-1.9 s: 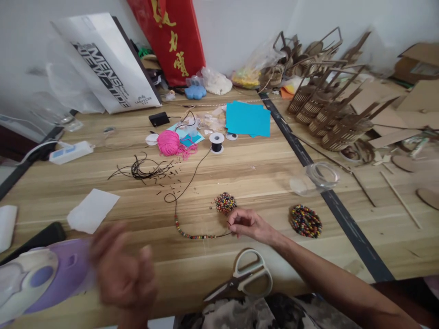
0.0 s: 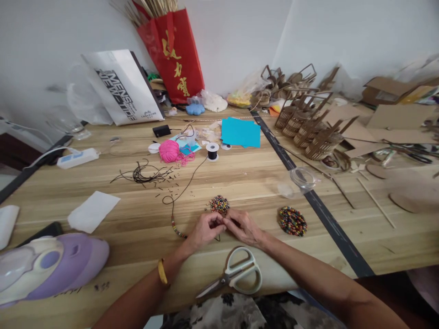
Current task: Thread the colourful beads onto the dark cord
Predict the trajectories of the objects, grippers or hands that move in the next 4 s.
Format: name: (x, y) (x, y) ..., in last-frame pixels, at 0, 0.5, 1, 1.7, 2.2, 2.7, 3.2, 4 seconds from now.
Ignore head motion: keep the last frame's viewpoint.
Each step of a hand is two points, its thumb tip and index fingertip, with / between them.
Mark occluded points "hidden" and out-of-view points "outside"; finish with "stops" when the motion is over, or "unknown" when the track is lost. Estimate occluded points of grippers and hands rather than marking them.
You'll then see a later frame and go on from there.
left hand: (228, 228)/(224, 229) (226, 223)/(223, 226) (212, 212)/(208, 215) (218, 219)/(216, 223) (219, 221)/(217, 224) (220, 223)/(219, 225) (221, 223)/(223, 224) (221, 224)/(224, 225)
right hand: (224, 221)/(228, 229) (226, 219)/(228, 226) (232, 211)/(230, 213) (229, 216)/(226, 216) (230, 215)/(227, 217) (228, 219)/(229, 219) (227, 221)/(228, 220) (228, 223)/(227, 221)

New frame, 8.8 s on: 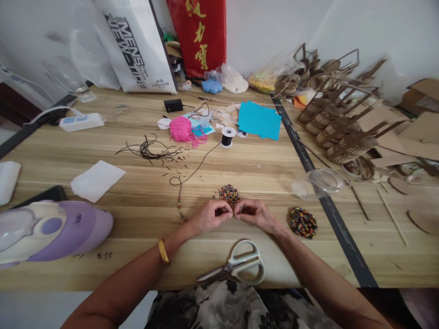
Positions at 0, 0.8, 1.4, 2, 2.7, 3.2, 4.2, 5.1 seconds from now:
left hand: (232, 216)/(232, 218) (231, 216)/(233, 217) (233, 217)/(232, 216) (232, 204)/(232, 210) (235, 218)/(233, 215) (233, 209)/(228, 211) (231, 207)/(225, 209) (229, 209)/(228, 212)
right hand: (236, 217)/(236, 216) (236, 217)/(236, 215) (236, 217)/(236, 215) (240, 213)/(237, 214) (239, 213)/(238, 214) (243, 203)/(241, 203) (231, 208)/(228, 208) (235, 209)/(235, 209)

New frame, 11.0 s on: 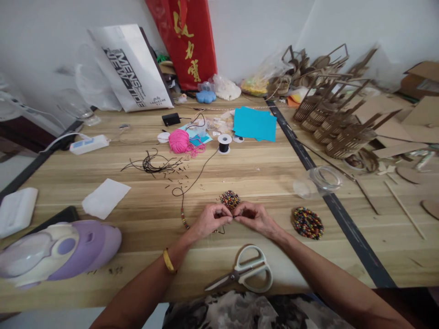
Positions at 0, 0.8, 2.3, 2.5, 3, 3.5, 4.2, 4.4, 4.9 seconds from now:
right hand: (235, 219)/(236, 219) (238, 218)/(236, 219) (243, 209)/(239, 210) (243, 211)/(240, 213) (236, 218)/(238, 217) stops

